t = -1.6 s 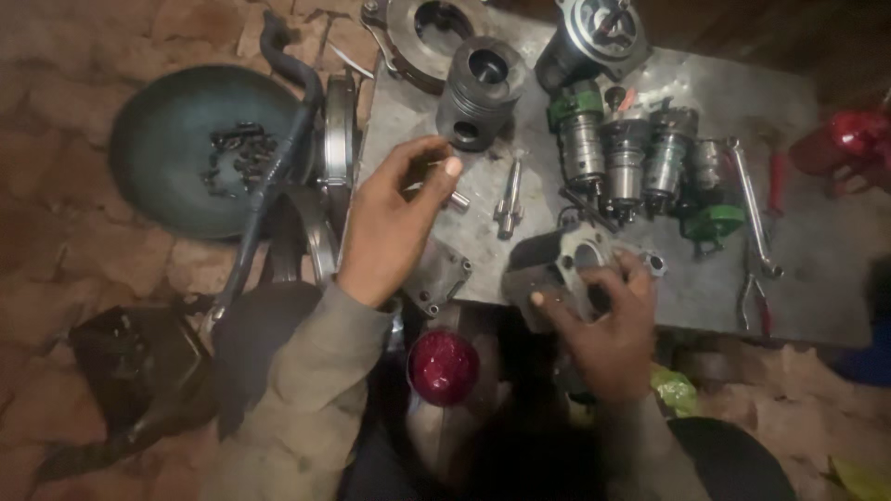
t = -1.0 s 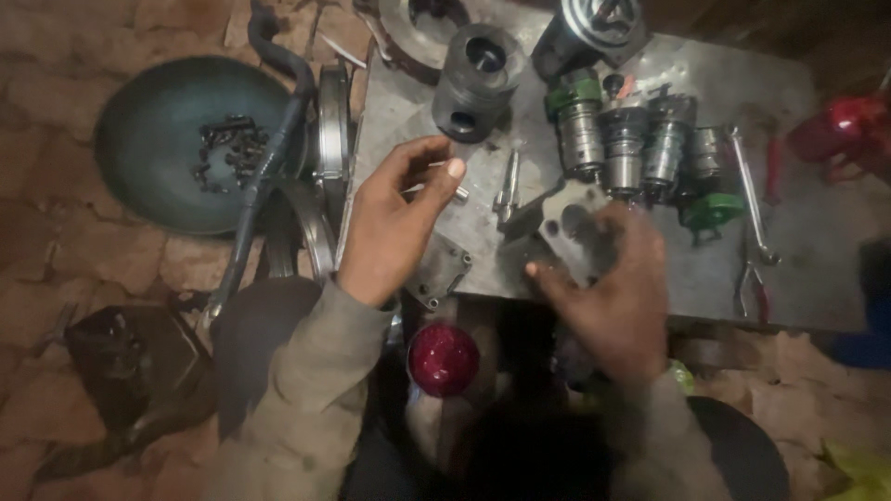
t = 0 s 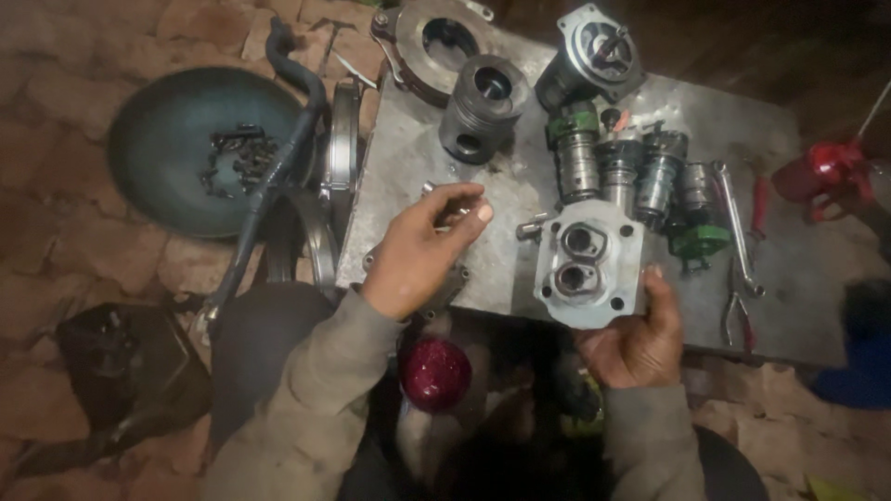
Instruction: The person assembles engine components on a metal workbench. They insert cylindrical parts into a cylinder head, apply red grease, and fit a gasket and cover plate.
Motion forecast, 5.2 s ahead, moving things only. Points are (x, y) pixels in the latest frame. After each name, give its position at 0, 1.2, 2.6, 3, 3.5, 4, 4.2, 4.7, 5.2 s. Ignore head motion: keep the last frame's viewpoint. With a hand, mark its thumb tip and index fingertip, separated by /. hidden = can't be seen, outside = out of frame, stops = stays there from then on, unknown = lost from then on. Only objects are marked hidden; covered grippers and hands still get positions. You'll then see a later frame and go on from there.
metal pump housing with two bores: (590, 264) (538, 263) (537, 276) (543, 267) (586, 298) (570, 284) (573, 284) (570, 264) (581, 279)
left hand: (484, 215)/(480, 193) (481, 195)/(473, 173) (461, 195)/(426, 145) (464, 179)/(437, 133) (548, 267)/(544, 211) (553, 257)/(557, 225) (552, 256)/(560, 225) (576, 331)/(546, 205) (561, 361)/(553, 200)
right hand: (652, 272)/(615, 248) (521, 294)/(556, 228) (519, 300)/(559, 241) (523, 301)/(559, 240) (653, 279)/(601, 260) (630, 270)/(580, 254) (635, 272)/(587, 249) (636, 270)/(561, 256) (603, 285)/(563, 253)

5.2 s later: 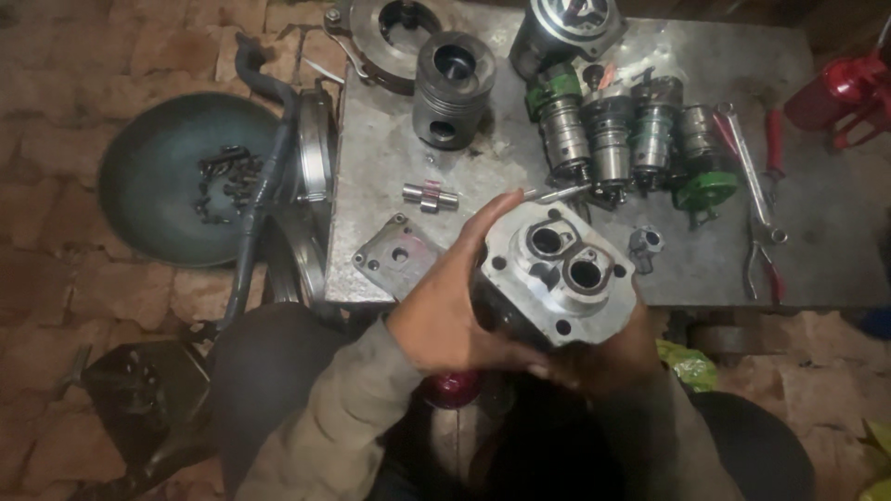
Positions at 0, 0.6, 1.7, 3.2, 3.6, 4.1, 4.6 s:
metal pump housing with two bores: (554, 276) (557, 303) (549, 263) (552, 259) (553, 258) (551, 261) (553, 265)
long steel gear shaft: (555, 195) (555, 195) (555, 195) (599, 188) (666, 218) (644, 246) (708, 244)
left hand: (538, 371)/(512, 192) (548, 383)/(540, 252) (565, 309)/(523, 226) (561, 284)/(543, 243) (562, 285)/(545, 241) (564, 286)/(551, 241) (552, 291)/(543, 242)
right hand: (578, 281)/(538, 245) (629, 246)/(537, 253) (652, 243)/(637, 225) (617, 195)/(617, 174) (665, 223)/(667, 208) (659, 232)/(644, 234) (689, 230)/(674, 226)

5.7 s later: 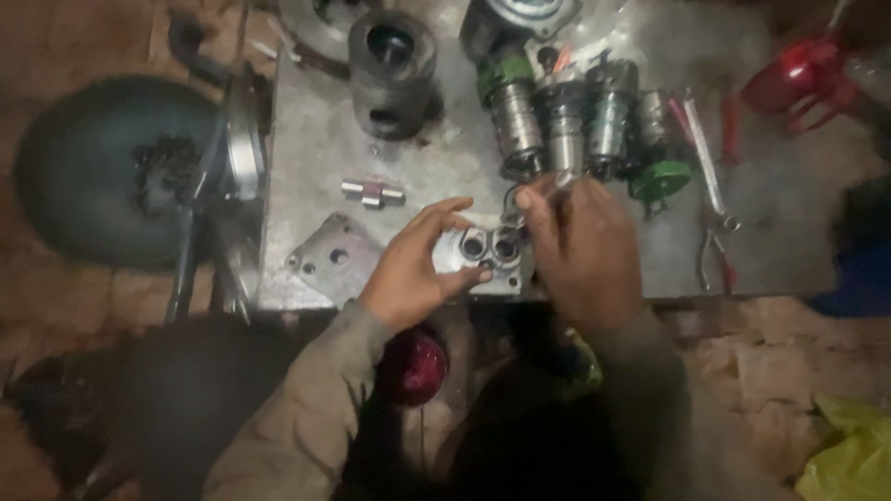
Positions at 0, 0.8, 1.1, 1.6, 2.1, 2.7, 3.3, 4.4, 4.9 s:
metal pump housing with two bores: (482, 255) (487, 251) (486, 251) (489, 250) (488, 250) (487, 252) (485, 251) (462, 252) (481, 258)
long steel gear shaft: (540, 199) (575, 236) (575, 240) (603, 195) (584, 228) (602, 203) (581, 213) (491, 203) (546, 215)
left hand: (486, 277)/(469, 230) (486, 275)/(467, 229) (487, 274)/(468, 225) (486, 273)/(467, 227) (486, 275)/(469, 226) (484, 275)/(467, 226) (482, 276)/(463, 228) (481, 274)/(461, 205) (484, 278)/(459, 231)
right hand: (527, 194)/(538, 198) (555, 231)/(561, 235) (574, 230)/(595, 243) (576, 198)/(572, 199) (573, 220)/(571, 228) (584, 182)/(584, 180) (554, 208)/(554, 208) (466, 204)/(480, 204) (521, 209)/(531, 213)

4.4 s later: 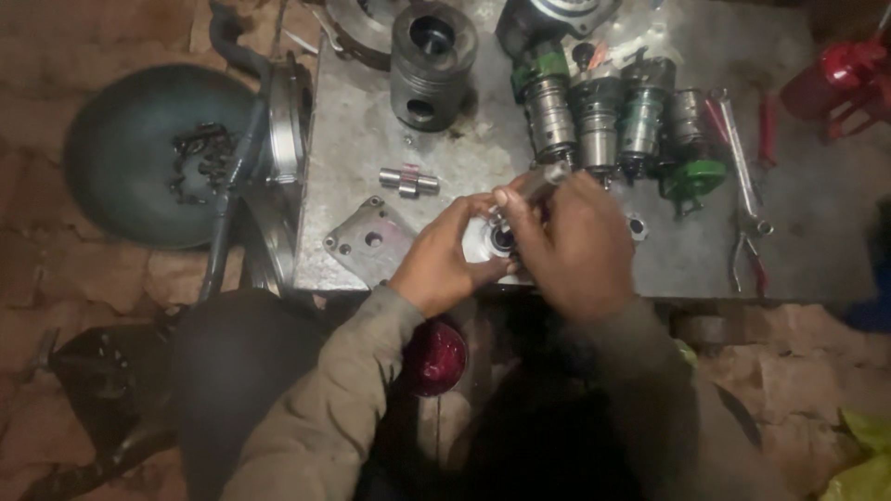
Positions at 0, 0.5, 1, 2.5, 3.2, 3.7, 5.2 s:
metal pump housing with two bores: (494, 244) (513, 250) (514, 247) (493, 245) (494, 245) (509, 248) (511, 246)
long steel gear shaft: (529, 195) (584, 209) (585, 219) (527, 217) (528, 206) (570, 183) (561, 186)
left hand: (513, 266)/(495, 198) (515, 270)/(492, 223) (517, 273)/(519, 214) (516, 290)/(490, 185) (511, 291)/(482, 189) (514, 297)/(484, 193) (518, 293)/(494, 186)
right hand: (505, 195)/(518, 195) (560, 201)/(568, 207) (563, 213)/(565, 215) (505, 227)/(516, 226) (502, 213)/(516, 211) (542, 174)/(544, 178) (539, 191)/(558, 194)

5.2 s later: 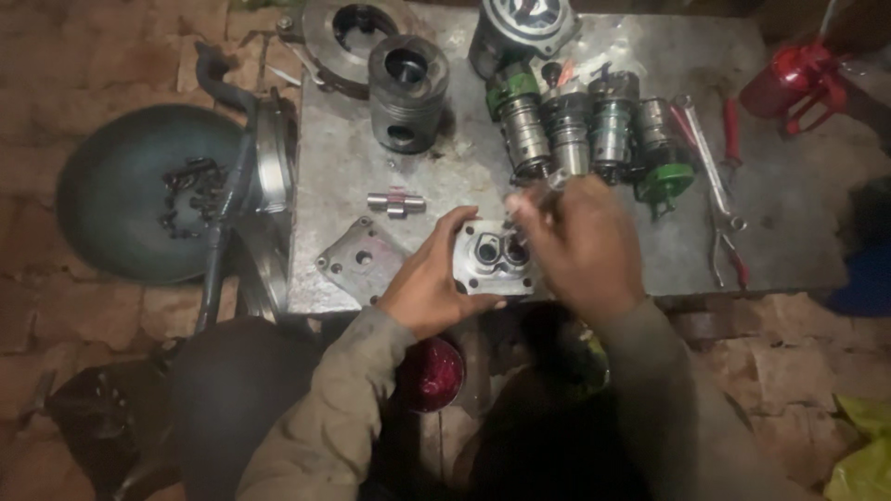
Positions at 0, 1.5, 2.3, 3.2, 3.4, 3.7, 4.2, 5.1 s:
long steel gear shaft: (537, 198) (554, 207) (529, 237) (540, 208) (536, 210) (563, 220) (588, 224) (519, 238)
left hand: (505, 303)/(475, 202) (506, 305)/(470, 203) (506, 303)/(472, 204) (507, 300)/(475, 204) (506, 302)/(475, 209) (504, 301)/(476, 210) (504, 303)/(481, 219) (506, 301)/(483, 217)
right hand: (517, 203)/(536, 205) (529, 205)/(534, 209) (515, 237)/(519, 230) (533, 214)/(539, 212) (528, 217)/(534, 206) (559, 209)/(565, 210) (578, 215)/(578, 220) (511, 238)/(524, 234)

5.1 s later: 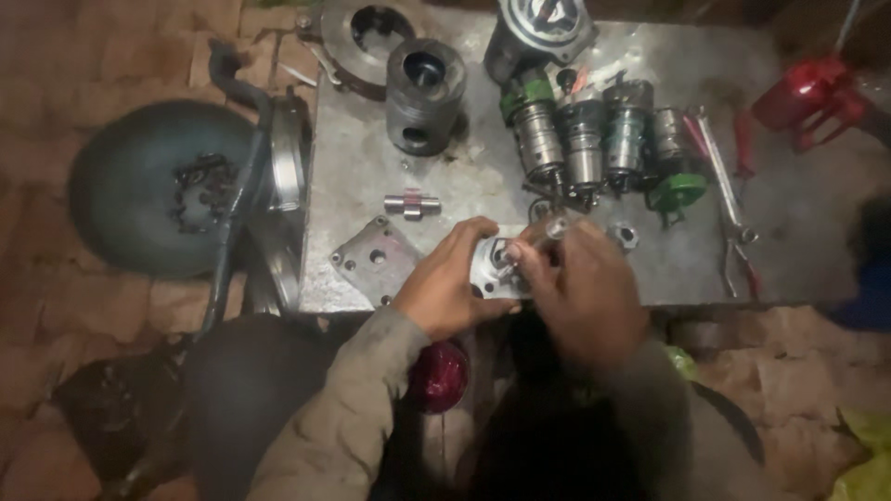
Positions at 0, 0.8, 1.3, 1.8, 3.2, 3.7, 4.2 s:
metal pump housing with two bores: (501, 264) (516, 258) (522, 253) (518, 262) stops
long steel gear shaft: (533, 245) (567, 229) (635, 222) (616, 241) (564, 234) (573, 229) (571, 200)
right hand: (525, 246)/(537, 241) (559, 224)/(565, 227) (624, 221)/(612, 218) (601, 231)/(591, 235) (548, 233)/(558, 230) (557, 223)/(560, 230) (544, 199)/(549, 202)

